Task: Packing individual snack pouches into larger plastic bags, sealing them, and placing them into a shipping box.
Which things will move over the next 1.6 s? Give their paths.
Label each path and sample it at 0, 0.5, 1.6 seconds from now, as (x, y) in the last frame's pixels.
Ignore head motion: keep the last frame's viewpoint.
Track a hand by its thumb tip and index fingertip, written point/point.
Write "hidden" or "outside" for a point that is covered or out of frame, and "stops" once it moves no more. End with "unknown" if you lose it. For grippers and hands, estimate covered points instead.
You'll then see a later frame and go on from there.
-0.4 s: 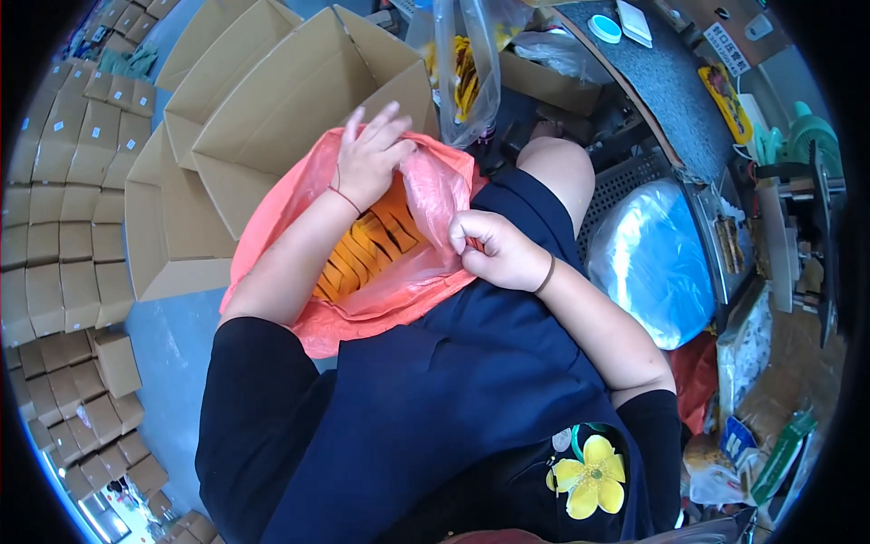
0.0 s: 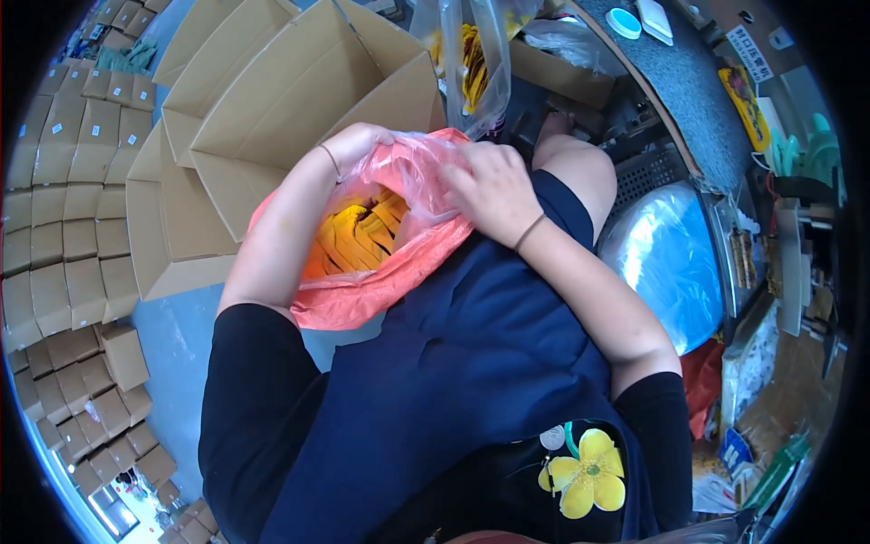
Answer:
pink woven sack with plastic liner holding yellow pouches: (370, 231) (373, 228) (346, 231)
left hand: (391, 140)/(402, 148) (390, 124)/(380, 106) (235, 261)/(256, 250)
right hand: (457, 196)/(450, 169) (431, 257)/(428, 238) (442, 280)/(427, 268)

